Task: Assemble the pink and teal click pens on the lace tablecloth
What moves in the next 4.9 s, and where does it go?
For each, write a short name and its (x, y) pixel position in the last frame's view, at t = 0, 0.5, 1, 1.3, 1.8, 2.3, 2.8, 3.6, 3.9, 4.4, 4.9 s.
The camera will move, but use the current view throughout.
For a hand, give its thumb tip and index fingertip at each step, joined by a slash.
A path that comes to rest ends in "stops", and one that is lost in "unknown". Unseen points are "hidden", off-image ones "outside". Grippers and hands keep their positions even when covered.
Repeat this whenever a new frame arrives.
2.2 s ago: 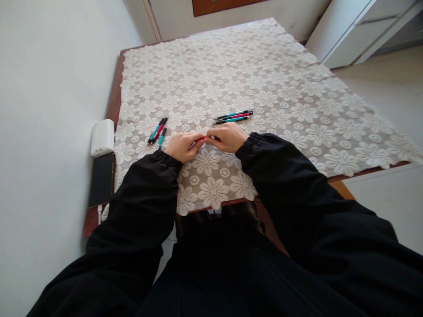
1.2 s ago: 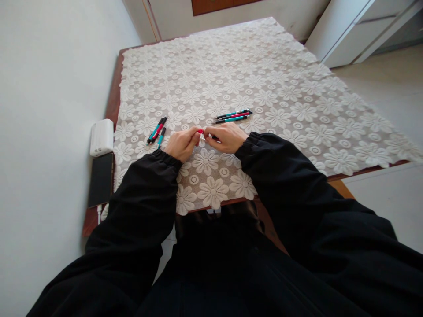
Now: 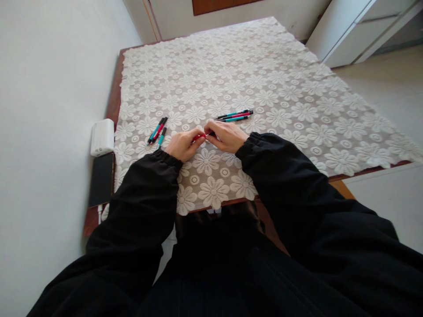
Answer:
right hand: (206, 137)/(205, 136) (206, 139)/(205, 138) (207, 141)/(205, 139) (207, 142)/(205, 140) (208, 141)/(205, 139) (207, 139)/(205, 138) (207, 137)/(205, 138) (207, 137)/(204, 135) (206, 138)/(204, 136) (206, 139)/(204, 136) (206, 146)/(205, 140)

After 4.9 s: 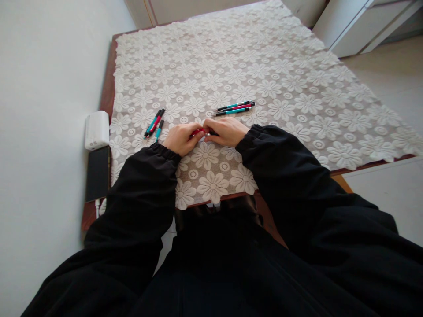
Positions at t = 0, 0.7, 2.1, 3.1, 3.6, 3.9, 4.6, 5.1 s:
right hand: (205, 140)/(205, 134) (205, 139)/(204, 132) (205, 132)/(203, 129) (206, 132)/(203, 130) (206, 137)/(204, 132) (209, 137)/(204, 133) (206, 130)/(204, 128) (208, 133)/(203, 130)

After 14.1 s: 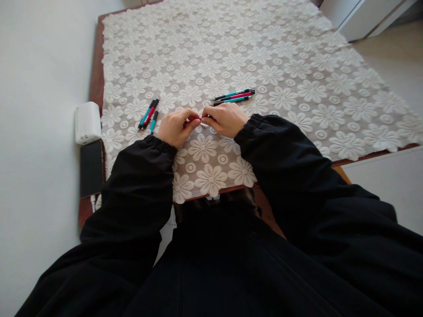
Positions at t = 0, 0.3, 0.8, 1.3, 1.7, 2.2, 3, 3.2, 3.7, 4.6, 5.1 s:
pink and black click pen: (198, 119) (198, 118) (198, 121) (198, 122) (197, 122) (197, 120) (197, 120) (197, 119) (196, 119) (197, 120) (198, 105)
left hand: (199, 121)/(198, 120) (200, 119)/(199, 121) (200, 123)/(200, 124) (201, 123)/(200, 124) (200, 123)/(200, 124) (200, 121)/(199, 125) (199, 123)/(199, 122) (199, 123)/(200, 121) (200, 124)/(200, 121) (200, 125)/(200, 123) (199, 115)/(191, 100)
right hand: (202, 119)/(203, 120) (201, 121)/(203, 122) (203, 126)/(203, 123) (203, 128)/(203, 122) (203, 128)/(202, 123) (204, 125)/(202, 122) (203, 122)/(203, 121) (204, 121)/(202, 120) (203, 121)/(202, 120) (203, 122)/(202, 122) (206, 107)/(204, 107)

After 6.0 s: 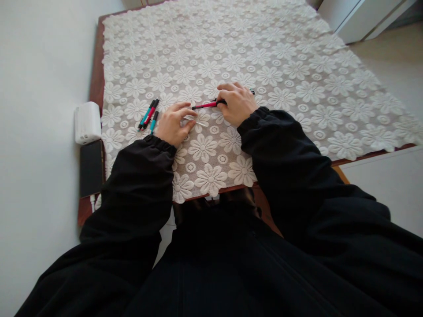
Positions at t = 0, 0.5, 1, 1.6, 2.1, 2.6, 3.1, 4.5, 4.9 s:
pink and black click pen: (210, 105) (210, 109) (215, 107) (215, 106) (215, 106) (215, 106) (215, 106) (211, 99) (200, 115)
thin white pen refill: (198, 122) (198, 122) (197, 121) (197, 116) (201, 116) (202, 112) (203, 108) (201, 127) (201, 127)
left hand: (194, 122)/(197, 117) (197, 125)/(199, 123) (194, 123)/(197, 124) (195, 119)/(197, 118) (197, 119)/(198, 118) (197, 121)/(199, 119) (194, 116)/(196, 115) (189, 115)/(191, 107) (195, 117)/(195, 110)
right hand: (217, 105)/(211, 103) (217, 109)/(215, 109) (217, 104)/(218, 107) (209, 109)/(206, 110) (207, 116)/(205, 119) (207, 105)/(208, 107) (209, 98)/(211, 101) (205, 100)/(209, 101) (200, 115)/(201, 117)

